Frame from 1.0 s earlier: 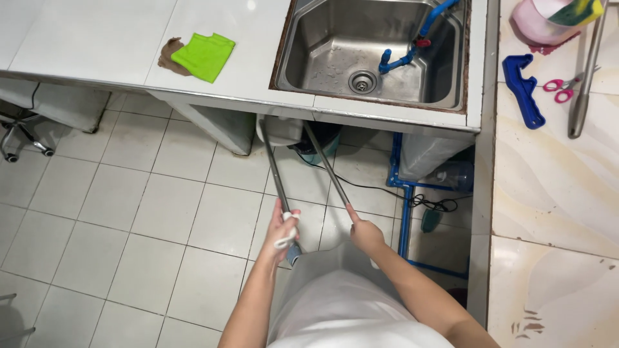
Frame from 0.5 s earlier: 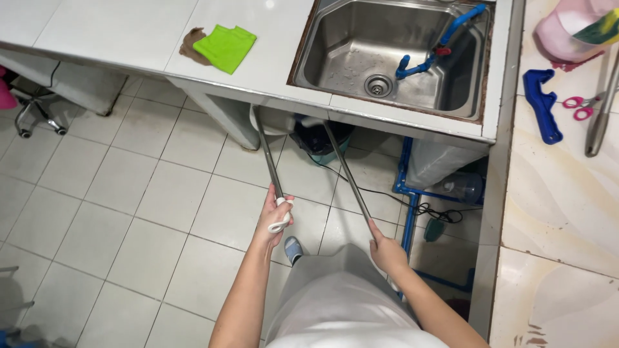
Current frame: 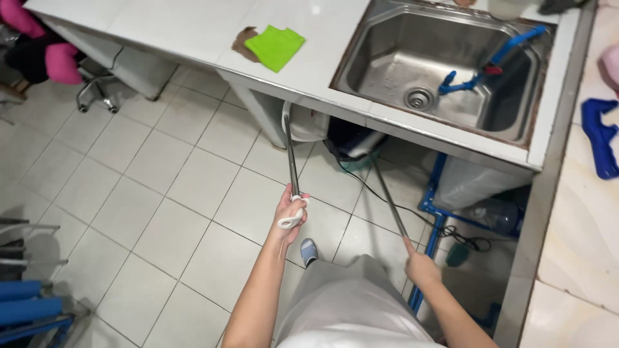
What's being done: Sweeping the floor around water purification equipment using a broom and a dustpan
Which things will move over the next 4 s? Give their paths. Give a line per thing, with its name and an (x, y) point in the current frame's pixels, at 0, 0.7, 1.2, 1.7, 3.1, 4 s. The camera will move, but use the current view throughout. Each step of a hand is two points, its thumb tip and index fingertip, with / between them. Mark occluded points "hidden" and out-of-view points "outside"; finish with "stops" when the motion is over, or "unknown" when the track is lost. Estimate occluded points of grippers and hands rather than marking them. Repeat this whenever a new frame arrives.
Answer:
white long-handled dustpan: (302, 126) (250, 212) (231, 183) (240, 147) (247, 152) (251, 143)
broom with gray handle: (392, 205) (371, 234) (304, 156) (351, 170) (367, 207) (320, 177)
left hand: (304, 202)/(289, 186) (223, 242)/(223, 243) (179, 215)/(177, 217) (187, 191)/(193, 190) (190, 189)/(197, 189) (194, 182)/(200, 181)
right hand: (414, 262)/(406, 236) (399, 281)/(403, 269) (308, 189)/(311, 179) (356, 201)/(359, 189) (357, 234)/(371, 230) (326, 211)/(334, 202)

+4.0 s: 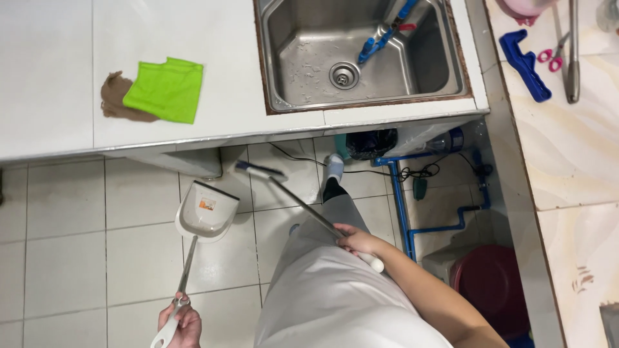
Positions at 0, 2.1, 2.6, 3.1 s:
white long-handled dustpan: (206, 214) (253, 263) outside outside
broom with gray handle: (308, 209) hidden (264, 285) outside
left hand: (172, 304)/(178, 296) (249, 301)/(250, 303) (271, 326)/(273, 315) outside

